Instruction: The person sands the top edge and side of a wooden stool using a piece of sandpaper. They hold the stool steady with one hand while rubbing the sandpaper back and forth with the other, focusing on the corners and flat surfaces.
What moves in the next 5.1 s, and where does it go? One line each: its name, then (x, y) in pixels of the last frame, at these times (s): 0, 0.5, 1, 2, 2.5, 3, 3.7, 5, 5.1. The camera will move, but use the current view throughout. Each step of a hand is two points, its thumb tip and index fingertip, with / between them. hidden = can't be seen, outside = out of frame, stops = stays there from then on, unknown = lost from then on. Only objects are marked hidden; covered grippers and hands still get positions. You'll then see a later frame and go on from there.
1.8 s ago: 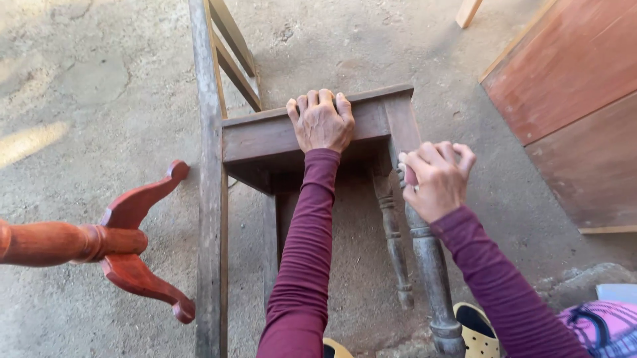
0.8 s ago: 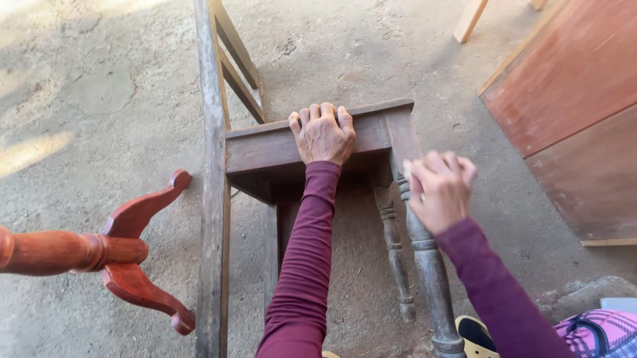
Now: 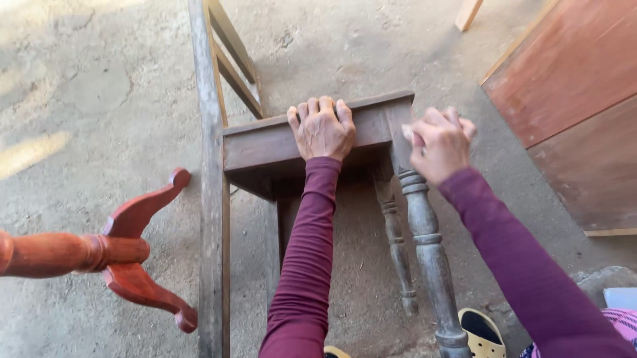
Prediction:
folded reddish-brown sandpaper: (409, 134) (421, 191) (470, 208) (399, 195) (403, 181) (391, 157) (396, 179) (400, 175) (394, 157)
left hand: (341, 98)/(332, 104) (338, 102)/(327, 105) (389, 185)/(390, 176) (439, 238)/(402, 182) (409, 187)/(401, 169) (404, 155)/(392, 144) (401, 186)/(399, 172) (400, 181)/(402, 167) (396, 166)/(395, 151)
right hand: (418, 139)/(412, 136) (422, 193)/(416, 185) (496, 185)/(483, 178) (403, 184)/(395, 193) (418, 143)/(411, 131) (417, 144)/(413, 128) (418, 145)/(416, 128) (419, 146)/(410, 134) (419, 145)/(412, 129)

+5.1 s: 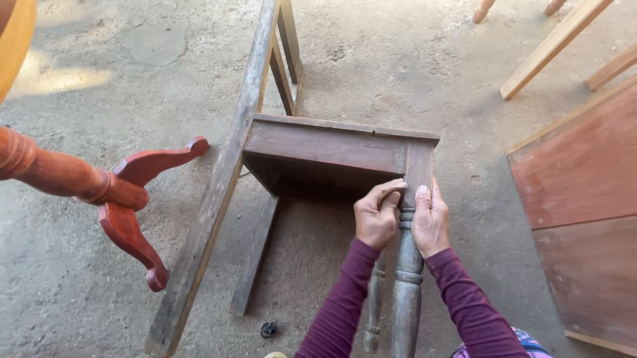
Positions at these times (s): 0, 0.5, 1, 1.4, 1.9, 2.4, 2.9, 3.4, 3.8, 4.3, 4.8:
folded reddish-brown sandpaper: (397, 189) (396, 195) (399, 185) (403, 186) (400, 196) (396, 202) (398, 185) (374, 199) (405, 168) (399, 157) (392, 180)
left hand: (396, 199)/(400, 185) (402, 196)/(404, 182) (397, 194)/(402, 184) (399, 192)/(404, 179) (395, 202)/(401, 192) (392, 205)/(397, 194) (397, 189)/(400, 180) (414, 199)/(414, 191) (421, 177)/(421, 171) (393, 161)/(406, 151) (384, 179)/(402, 167)

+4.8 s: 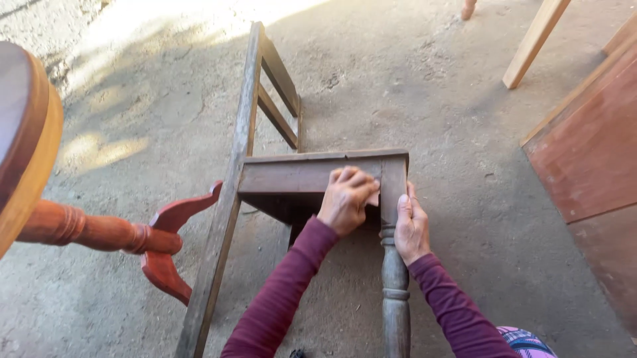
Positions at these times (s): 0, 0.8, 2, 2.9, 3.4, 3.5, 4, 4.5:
folded reddish-brown sandpaper: (371, 196) (375, 184) (375, 173) (375, 183) (376, 198) (377, 197) (377, 169) (375, 181)
left hand: (364, 196)/(378, 182) (369, 184)/(377, 174) (369, 175)/(376, 168) (366, 184)/(376, 172) (376, 193)/(377, 189) (369, 200)/(379, 187) (370, 176)/(378, 158) (366, 182)/(374, 171)

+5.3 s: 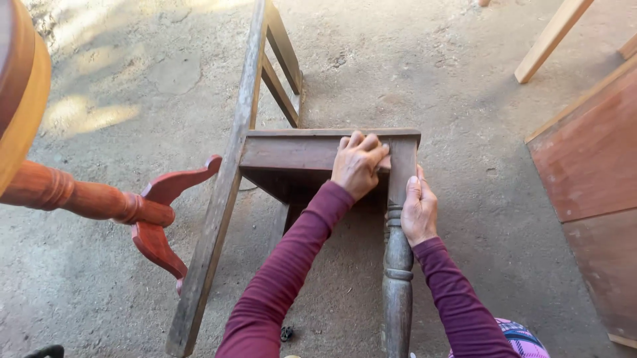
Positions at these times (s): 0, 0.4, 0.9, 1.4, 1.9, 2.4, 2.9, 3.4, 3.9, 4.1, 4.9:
folded reddish-brown sandpaper: (382, 161) (383, 156) (383, 172) (381, 178) (375, 176) (373, 165) (382, 151) (385, 150) (383, 158) (383, 167) (399, 186)
left hand: (380, 163)/(386, 153) (378, 159)/(384, 150) (382, 167)/(384, 159) (375, 179)/(385, 166) (371, 179)/(381, 166) (373, 165)/(379, 155) (374, 163)/(384, 150) (384, 147)/(386, 142) (378, 162)/(386, 151) (384, 165)/(389, 155) (389, 190)/(404, 176)

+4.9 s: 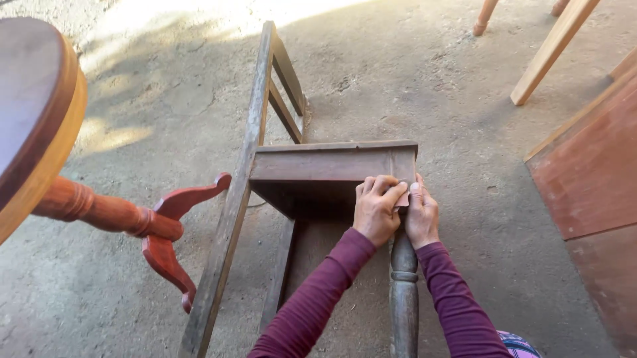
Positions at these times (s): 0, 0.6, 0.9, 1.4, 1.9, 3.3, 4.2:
folded reddish-brown sandpaper: (401, 198) (400, 186) (398, 213) (407, 220) (396, 230) (373, 275) (401, 238)
left hand: (391, 202)/(405, 188) (412, 191)/(410, 184) (412, 219)/(413, 204) (412, 221)/(411, 210) (402, 230)/(398, 223) (372, 273)/(382, 249) (407, 250)/(397, 218)
right hand: (417, 184)/(416, 174) (427, 182)/(408, 182) (424, 220)/(404, 219) (421, 220)/(401, 216) (407, 224)/(387, 226) (407, 257)/(390, 259) (406, 243)/(386, 233)

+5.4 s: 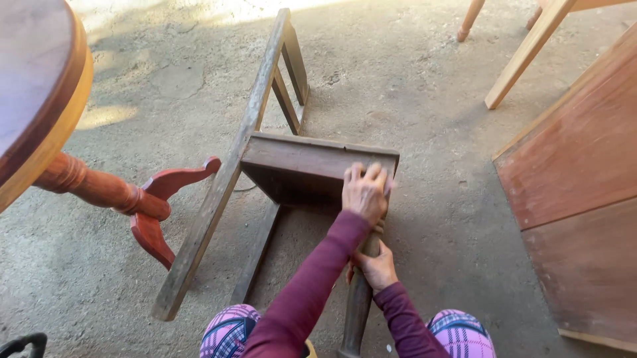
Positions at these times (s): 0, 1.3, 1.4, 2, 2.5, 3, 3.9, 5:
folded reddish-brown sandpaper: (386, 183) (387, 178) (389, 169) (384, 190) (382, 198) (382, 206) (392, 193) (390, 213)
left hand: (387, 181)/(381, 168) (390, 181)/(381, 181) (393, 171)/(382, 171) (382, 196)/(376, 192) (381, 203)/(374, 199) (378, 219)/(374, 209) (384, 200)/(384, 197) (380, 224)/(382, 214)

